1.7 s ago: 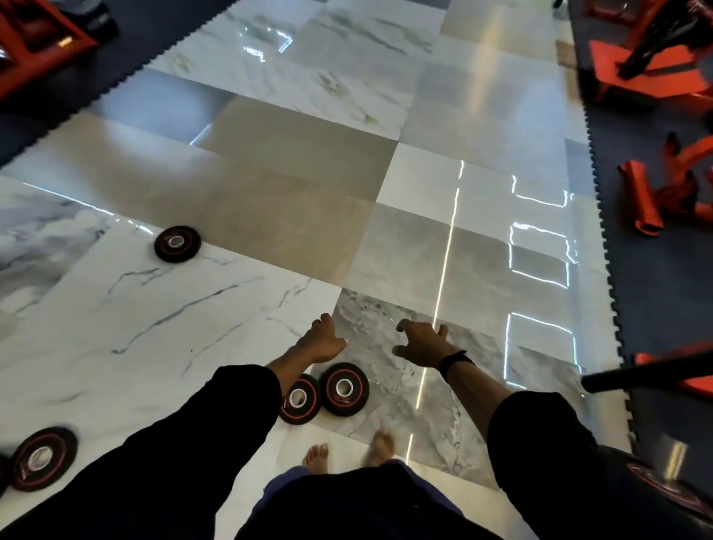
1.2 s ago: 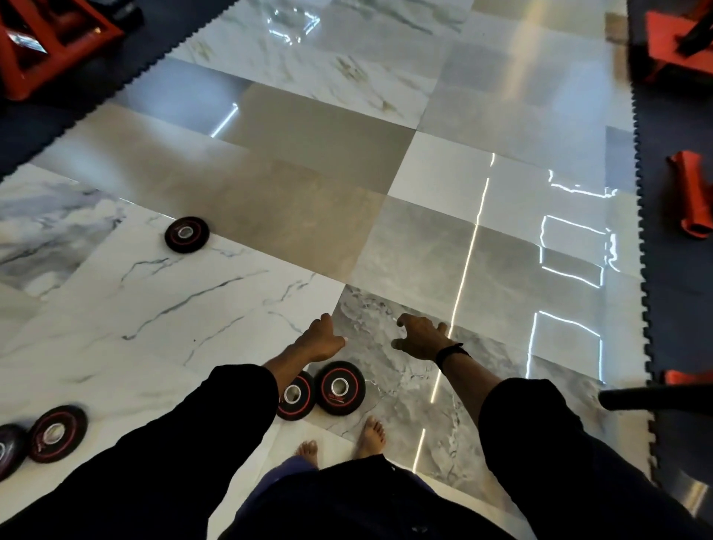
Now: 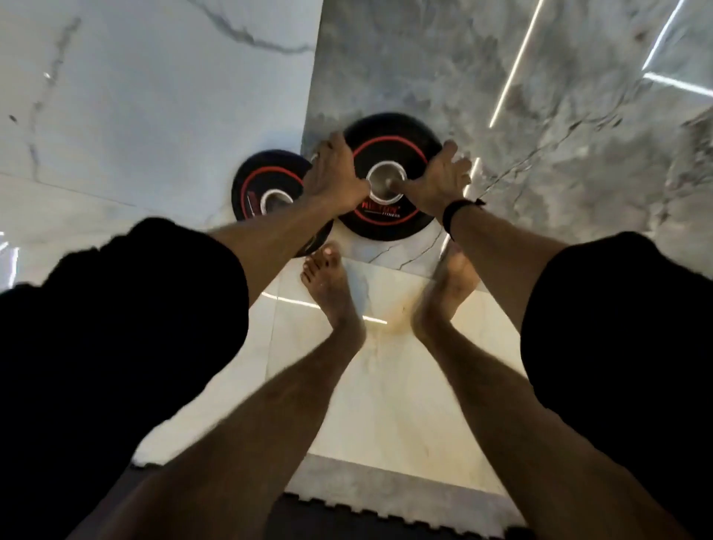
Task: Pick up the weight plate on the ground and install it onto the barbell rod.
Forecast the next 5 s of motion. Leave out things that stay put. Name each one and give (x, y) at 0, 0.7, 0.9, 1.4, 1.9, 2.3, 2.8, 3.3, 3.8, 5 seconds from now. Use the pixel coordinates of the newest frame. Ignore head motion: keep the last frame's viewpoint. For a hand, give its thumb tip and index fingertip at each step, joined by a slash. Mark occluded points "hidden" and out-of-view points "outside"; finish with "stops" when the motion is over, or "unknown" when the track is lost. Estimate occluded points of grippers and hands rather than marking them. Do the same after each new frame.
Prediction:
thick black weight plate with red ring: (387, 178) (387, 177) (390, 178) (446, 195) (650, 490) hidden outside hidden hidden hidden
left hand: (369, 183)/(340, 141) (384, 175)/(374, 110) (385, 178)/(372, 112) (446, 203)/(413, 141) (707, 539)/(687, 308) unknown
right hand: (387, 183)/(444, 150) (388, 180)/(442, 144) (387, 178)/(444, 141) (465, 205)/(505, 141) (660, 495)/outside unknown

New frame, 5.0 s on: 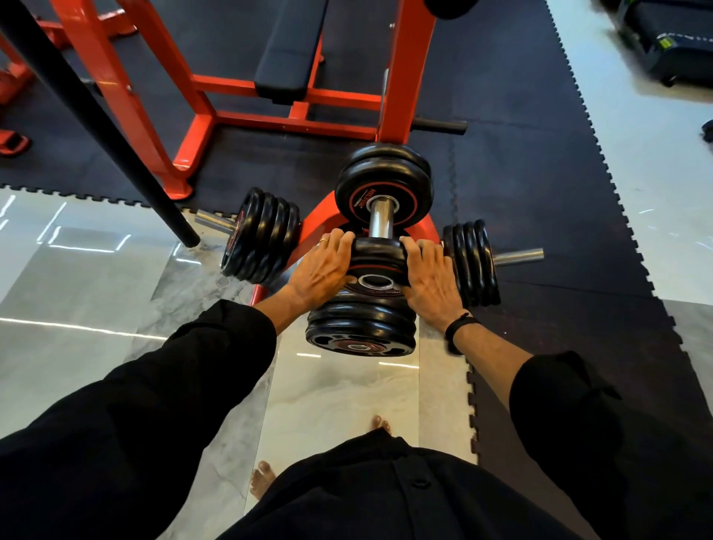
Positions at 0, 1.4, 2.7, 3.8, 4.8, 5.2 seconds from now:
thick black weight plate with red ring: (375, 272) (381, 207) (381, 208) (375, 218) stops
left hand: (358, 281)/(349, 236) (350, 240)/(357, 165) (371, 238)/(359, 165) (305, 343)/(267, 296) outside outside
right hand: (389, 278)/(406, 238) (411, 233)/(409, 163) (398, 230)/(407, 169) (342, 258)/(360, 201) outside outside

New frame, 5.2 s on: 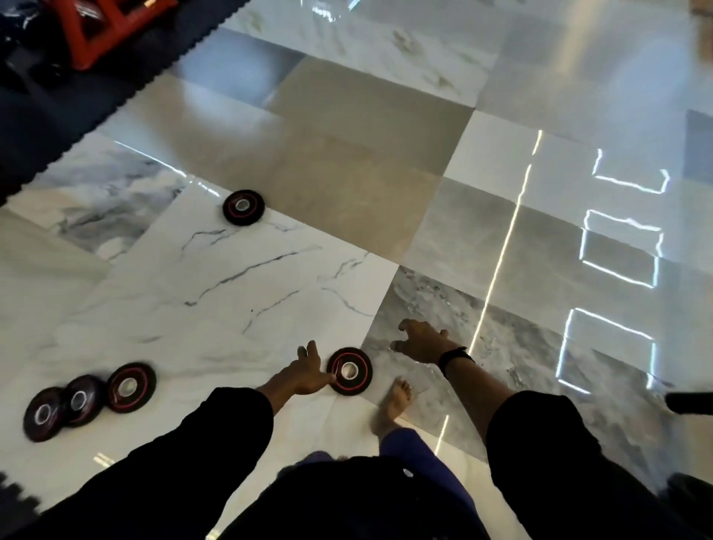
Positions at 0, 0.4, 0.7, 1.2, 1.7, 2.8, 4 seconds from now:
black weight plate with red ring: (349, 371) (349, 371) (349, 371) (352, 367) (360, 355) (525, 464) hidden
left hand: (337, 371)/(306, 338) (358, 348)/(335, 328) (350, 359)/(333, 344) (348, 370)/(340, 351) (358, 354)/(344, 339) (530, 466)/(545, 414) unknown
right hand: (391, 341)/(403, 329) (384, 332)/(392, 332) (369, 350)/(379, 352) (351, 371)/(372, 367) (363, 355)/(384, 351) (539, 477)/(593, 530) unknown

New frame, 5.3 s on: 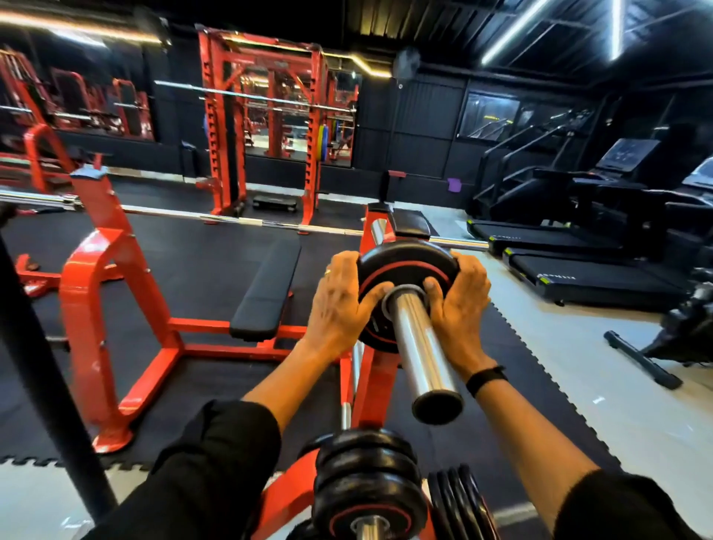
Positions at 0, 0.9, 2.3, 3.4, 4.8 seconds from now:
black weight plate with red ring: (405, 298) (434, 306) stops
left hand: (388, 280)/(360, 258) outside unknown
right hand: (428, 275)/(448, 255) (309, 536)/(334, 447) unknown

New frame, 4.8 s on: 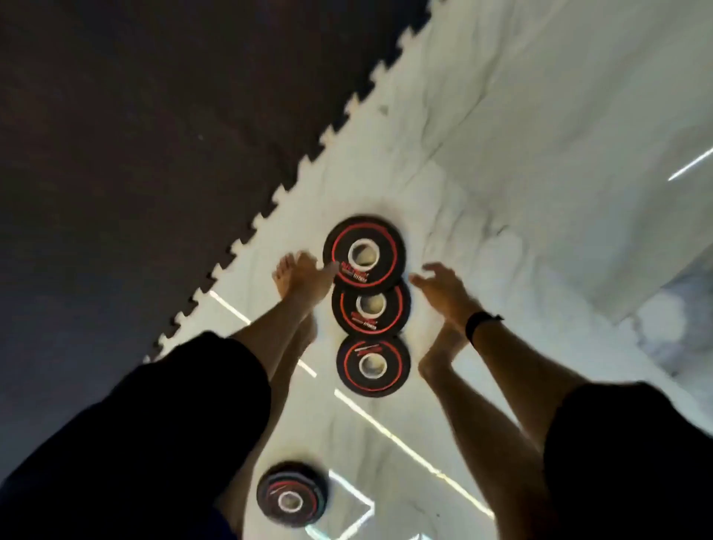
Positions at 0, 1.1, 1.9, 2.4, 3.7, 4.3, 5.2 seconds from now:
black weight plate with red ring: (364, 254) (179, 320) hidden hidden hidden hidden hidden
left hand: (336, 258)/(315, 270) (81, 311)/(133, 303) unknown
right hand: (408, 273)/(421, 269) (245, 290)/(304, 261) unknown

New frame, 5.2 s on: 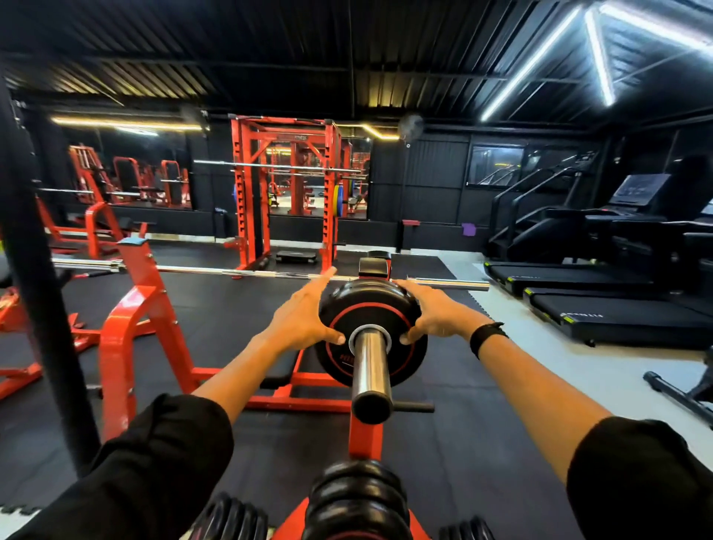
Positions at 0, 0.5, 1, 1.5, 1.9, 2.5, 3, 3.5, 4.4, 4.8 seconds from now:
left hand: (345, 343)/(331, 270) (345, 344)/(341, 283) (342, 348)/(339, 285) (342, 347)/(339, 285) (342, 347)/(339, 284) (359, 476)/(341, 487) outside unknown
right hand: (401, 342)/(392, 282) (400, 345)/(395, 287) (399, 346)/(395, 288) (397, 348)/(395, 289) (397, 347)/(395, 289) (419, 417)/(434, 362) outside unknown

